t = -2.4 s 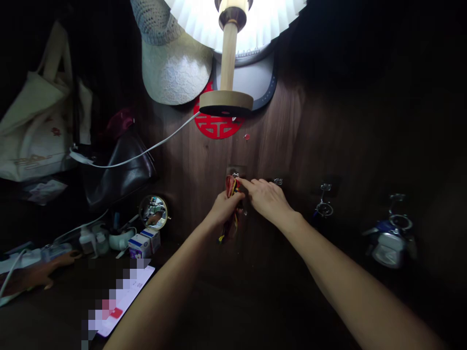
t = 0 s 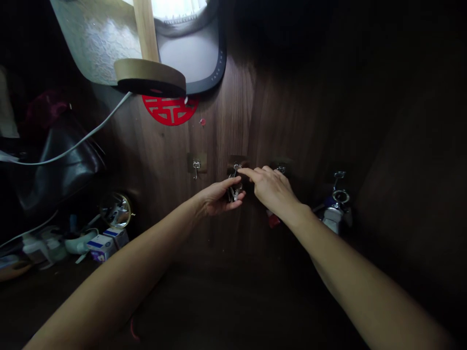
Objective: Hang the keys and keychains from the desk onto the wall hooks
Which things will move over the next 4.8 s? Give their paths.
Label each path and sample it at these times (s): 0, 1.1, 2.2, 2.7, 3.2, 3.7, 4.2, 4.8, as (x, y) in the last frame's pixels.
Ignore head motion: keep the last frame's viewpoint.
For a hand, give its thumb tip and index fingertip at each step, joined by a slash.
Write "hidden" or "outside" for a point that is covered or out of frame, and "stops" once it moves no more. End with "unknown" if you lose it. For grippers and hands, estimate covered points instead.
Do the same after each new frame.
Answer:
bunch of silver keys: (235, 190) (177, 309) stops
keys with blue fob and red tag: (274, 216) (274, 216) (285, 194) (235, 258) (195, 310) stops
key bunch with large silver-white fob: (334, 215) (334, 215) (334, 215) (334, 215) (334, 215) (342, 215) (345, 205) (342, 187)
left hand: (241, 181)/(243, 187) (206, 288)/(218, 249) (297, 184)/(298, 194) unknown
right hand: (254, 179)/(239, 171) (297, 211)/(290, 193) (299, 189)/(283, 174) (365, 212)/(361, 193) unknown

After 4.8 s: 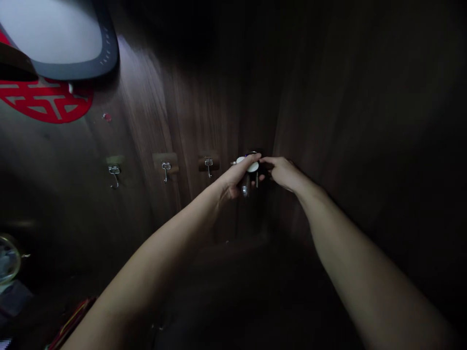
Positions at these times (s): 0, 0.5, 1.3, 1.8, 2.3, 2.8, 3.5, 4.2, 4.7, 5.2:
reddish-brown lanyard with multicolored cords: (71, 323) (71, 323) outside outside outside outside outside outside outside outside
keys with blue fob and red tag: (140, 333) (140, 333) (140, 333) (140, 333) (140, 333) (140, 333) (138, 335) (135, 337) (144, 323) (123, 313)
key bunch with large silver-white fob: (249, 169) (177, 305) (123, 339) (143, 335) stops
left hand: (260, 158)/(261, 166) (201, 284)/(200, 269) (58, 345)/(78, 329) outside outside outside (49, 337)/(63, 312) outside outside (52, 346)/(68, 324)
right hand: (270, 171)/(254, 162) (251, 203)/(237, 195) (160, 310)/(151, 311) (160, 309)/(161, 299) (129, 297)/(115, 348) (164, 269)/(143, 327) outside/(65, 339) (134, 313)/(127, 304) (158, 289)/(154, 281) outside/(56, 340)

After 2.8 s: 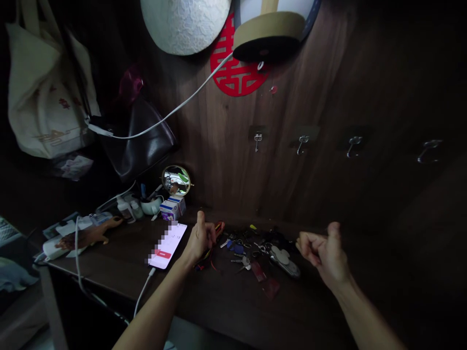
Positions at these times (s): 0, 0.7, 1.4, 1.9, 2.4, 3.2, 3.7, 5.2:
reddish-brown lanyard with multicolored cords: (209, 247) (222, 249) (237, 251) (236, 253) (238, 251) stops
keys with blue fob and red tag: (256, 265) (259, 263) (263, 261) (266, 256) (273, 240) stops
black strap keychain with metal ring: hidden hidden (212, 225) (212, 225) (212, 225) (214, 217) (246, 165) (255, 165)
left hand: (201, 213)/(213, 242) (220, 234)/(223, 225) (239, 259)/(249, 260) (233, 250)/(238, 245) (216, 240)/(219, 233) (214, 211)/(216, 217) (249, 169)/(246, 164) (247, 184)/(244, 183)
right hand: (335, 224)/(308, 256) (245, 253)/(233, 239) (262, 246)/(255, 238) (276, 240)/(269, 233) (241, 256)/(232, 237) (258, 242)/(250, 236) (263, 237)/(255, 237) (262, 237)/(256, 242)

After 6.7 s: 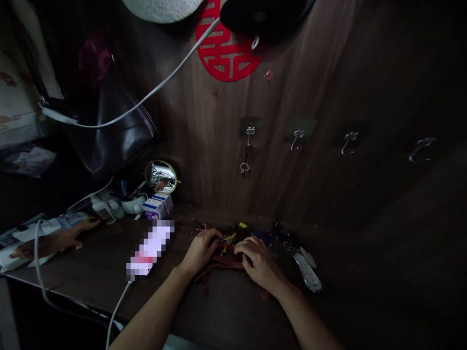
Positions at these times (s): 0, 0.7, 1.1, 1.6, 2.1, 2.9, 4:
key on red cord loop: hidden (234, 246) (227, 229) (222, 229) (223, 231) (227, 230) (254, 152)
left hand: (218, 241)/(224, 241) (234, 254)/(237, 249) (230, 237)/(234, 243) (220, 227)/(226, 229) (222, 227)/(226, 228) (223, 226)/(226, 224) (260, 147)/(263, 155)
right hand: (246, 255)/(233, 254) (243, 241)/(242, 244) (247, 235)/(238, 231) (237, 242)/(232, 237) (239, 242)/(237, 239) (245, 235)/(244, 242) (260, 230)/(251, 239)

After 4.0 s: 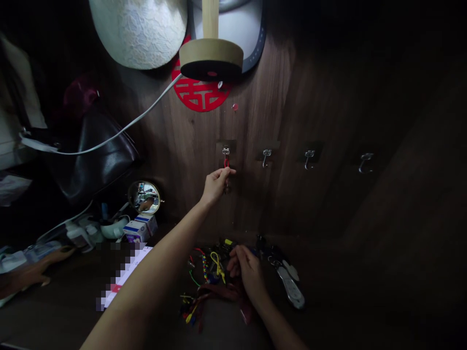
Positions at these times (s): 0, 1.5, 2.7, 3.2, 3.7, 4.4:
blue fob on yellow cord loop: (217, 266) (217, 266) (210, 268) (218, 265) (211, 248) (208, 247)
left hand: (231, 167)/(236, 173) (203, 230)/(204, 228) (209, 261)/(211, 263) (203, 249)/(211, 252) (206, 251)/(206, 230) (210, 256)/(204, 230)
right hand: (238, 246)/(231, 256) (233, 249)/(228, 259) (218, 265)/(219, 269) (227, 251)/(224, 252) (223, 256)/(223, 257) (223, 257)/(217, 252)

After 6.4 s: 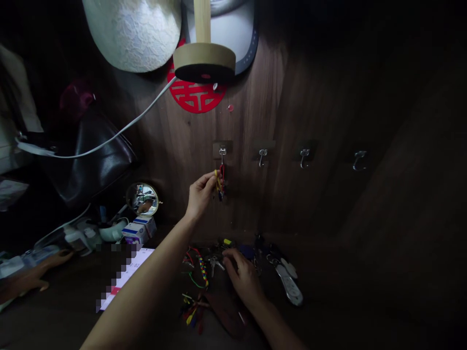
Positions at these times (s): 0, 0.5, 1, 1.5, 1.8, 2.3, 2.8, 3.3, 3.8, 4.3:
reddish-brown lanyard with multicolored cords: (217, 310) (217, 310) (217, 310) (217, 310) (217, 310) (217, 310) (217, 310) (217, 310) (217, 310) (249, 317)
blue fob on yellow cord loop: (218, 183) (223, 172) (221, 174) (220, 181) stops
red and green cord keychain with ring: (191, 262) (191, 262) (191, 262) (191, 262) (191, 262) (191, 262) (191, 262) (186, 255) (209, 258) (218, 255)
left hand: (218, 177)/(220, 173) (223, 166)/(223, 163) (222, 176)/(219, 171) (214, 198)/(212, 192) (203, 219)/(202, 215) (175, 241)/(174, 237) (176, 252)/(183, 239) (189, 249)/(189, 252) (204, 251)/(202, 256) (205, 255)/(208, 251)
right hand: (226, 259)/(221, 256) (227, 259)/(221, 256) (227, 259)/(221, 258) (227, 259)/(221, 260) (226, 260)/(220, 261) (224, 263)/(219, 264) (225, 263)/(221, 264) (224, 262)/(219, 262) (213, 270)/(211, 258) (233, 247)/(231, 246)

